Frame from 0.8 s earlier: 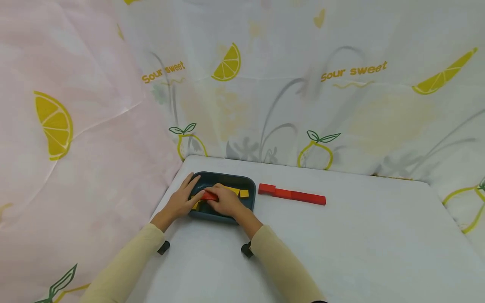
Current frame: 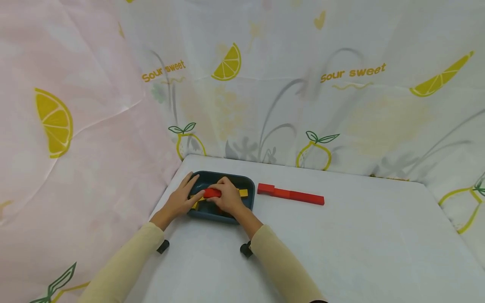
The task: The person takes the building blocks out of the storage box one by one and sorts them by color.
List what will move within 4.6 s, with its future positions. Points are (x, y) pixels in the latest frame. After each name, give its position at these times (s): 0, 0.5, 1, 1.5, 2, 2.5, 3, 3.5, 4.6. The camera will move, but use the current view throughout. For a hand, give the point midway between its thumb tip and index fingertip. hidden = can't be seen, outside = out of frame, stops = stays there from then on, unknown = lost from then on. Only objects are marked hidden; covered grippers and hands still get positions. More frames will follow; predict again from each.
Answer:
red rectangular block: (212, 194) (214, 190) (221, 189) (236, 189) (278, 188) (313, 194) (333, 199) (335, 202) (337, 202)
right hand: (203, 194) (205, 191) (212, 191) (227, 192) (269, 191) (305, 196) (325, 203) stops

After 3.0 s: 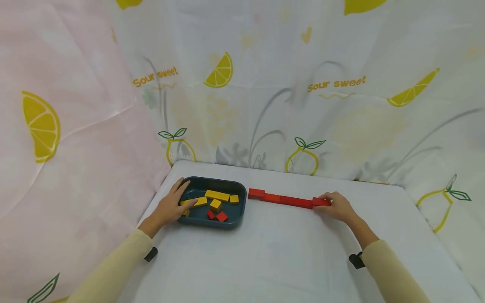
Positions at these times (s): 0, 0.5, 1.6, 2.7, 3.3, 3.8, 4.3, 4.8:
right hand: (313, 206) (316, 209) (315, 207) (315, 207) (315, 204) (318, 196) (304, 180) (279, 190)

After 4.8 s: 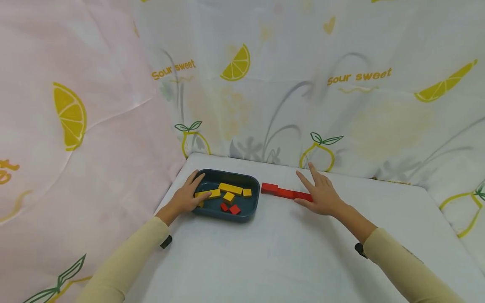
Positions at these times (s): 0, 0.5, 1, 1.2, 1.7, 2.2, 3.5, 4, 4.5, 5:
red cube block: (235, 210) (235, 210) (235, 210) (235, 210) (235, 210) (235, 210) (229, 206) (228, 206) (225, 205) (224, 206)
right hand: (293, 187) (270, 191) (246, 202) (239, 201) (230, 208) (229, 212) (222, 210) (220, 208) (216, 209) (216, 207)

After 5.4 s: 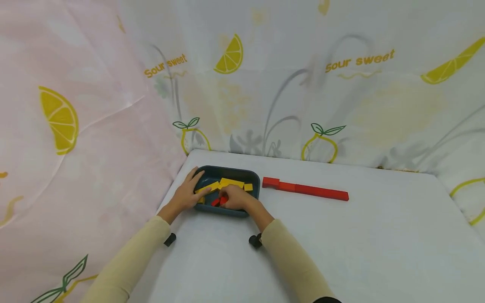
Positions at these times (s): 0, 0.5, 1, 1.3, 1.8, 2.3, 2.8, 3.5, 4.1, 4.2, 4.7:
red cube block: (224, 201) (222, 193) (224, 187) (238, 185) (278, 184) (317, 185) (336, 187) (352, 192) (354, 197) stops
right hand: (215, 203) (212, 196) (215, 189) (230, 188) (271, 186) (310, 187) (329, 188) (345, 194) (348, 201) stops

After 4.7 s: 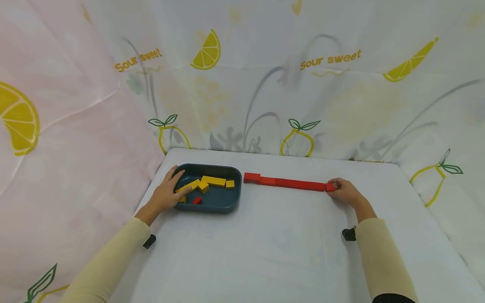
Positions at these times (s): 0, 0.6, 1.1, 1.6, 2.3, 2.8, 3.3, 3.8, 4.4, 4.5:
right hand: (325, 189) (325, 189) (323, 190) (325, 172) (284, 167) (265, 172) (238, 179) (209, 187) (198, 201) (197, 202)

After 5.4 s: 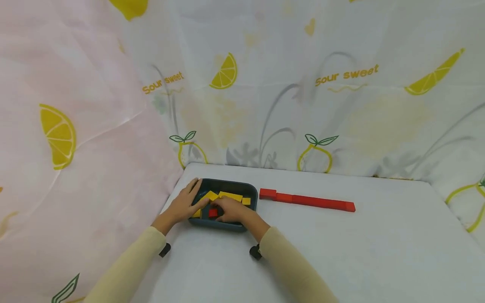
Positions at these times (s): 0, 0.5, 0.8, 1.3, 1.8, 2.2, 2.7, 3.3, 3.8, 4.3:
red cube block: (214, 213) (215, 216) (217, 213) (218, 209) (218, 208) (219, 201) (245, 193) (294, 198) (322, 198) (342, 200)
right hand: (209, 215) (210, 217) (210, 216) (210, 213) (209, 210) (211, 204) (236, 197) (285, 200) (314, 201) (334, 202)

